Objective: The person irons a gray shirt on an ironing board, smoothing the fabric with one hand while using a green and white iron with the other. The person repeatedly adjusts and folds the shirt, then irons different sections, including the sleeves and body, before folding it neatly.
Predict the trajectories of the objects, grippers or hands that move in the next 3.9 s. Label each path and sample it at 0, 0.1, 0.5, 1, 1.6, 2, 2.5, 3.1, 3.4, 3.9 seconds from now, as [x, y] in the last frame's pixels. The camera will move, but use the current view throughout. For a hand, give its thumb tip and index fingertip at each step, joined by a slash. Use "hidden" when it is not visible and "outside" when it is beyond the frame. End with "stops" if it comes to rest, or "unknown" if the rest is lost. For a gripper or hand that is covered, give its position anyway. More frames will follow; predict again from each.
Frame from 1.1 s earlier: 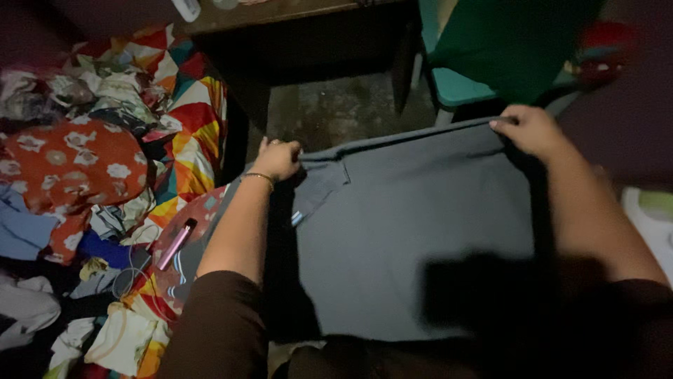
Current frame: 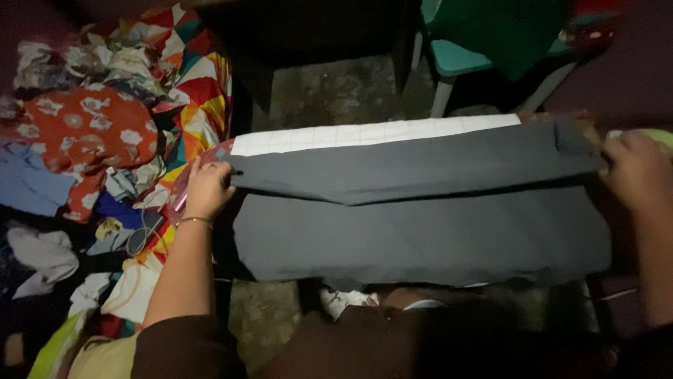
gray shirt: [415, 205] [415, 207] [411, 208] [406, 209] [375, 209] [355, 206] [364, 208] [365, 206] [372, 202] [384, 203]
left hand: [232, 186]/[230, 172] [232, 193]/[229, 181] [231, 200]/[224, 194] [229, 185]/[225, 186] [235, 202]/[235, 191] [234, 185]/[236, 170] [234, 179]/[226, 164] [232, 182]/[220, 162] [277, 220]/[276, 209] [272, 219]/[272, 213]
right hand: [609, 170]/[613, 155] [611, 179]/[613, 167] [618, 208]/[613, 196] [491, 180]/[497, 158] [288, 237]/[269, 222] [273, 228]/[264, 213] [280, 244]/[274, 227] [295, 240]/[276, 221] [343, 217]/[328, 195] [516, 203]/[517, 198]

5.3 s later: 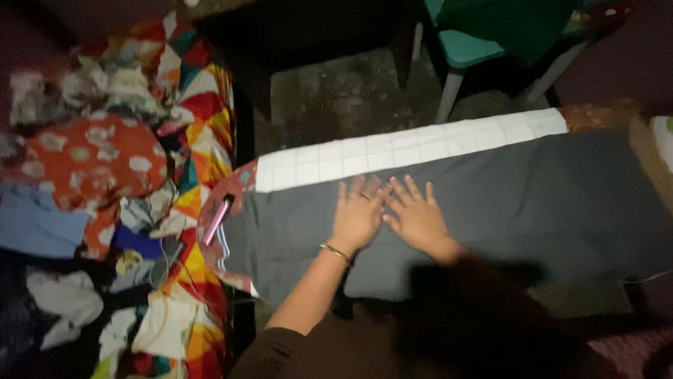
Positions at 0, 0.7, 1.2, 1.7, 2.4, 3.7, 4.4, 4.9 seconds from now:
gray shirt: [436, 223] [443, 228] [447, 228] [454, 228] [453, 227] [444, 230] [434, 229] [438, 220]
left hand: [375, 204]/[378, 181] [392, 195]/[381, 169] [467, 204]/[456, 173] [496, 237]/[494, 229] [500, 222]/[496, 217] [320, 198]/[324, 173] [278, 192]/[271, 188] [275, 168]/[269, 164]
right hand: [387, 218]/[385, 187] [597, 150]/[602, 121] [621, 134]/[624, 119] [528, 232]/[521, 219] outside [557, 170]/[555, 139] [582, 145]/[584, 135] [609, 109]/[619, 104]

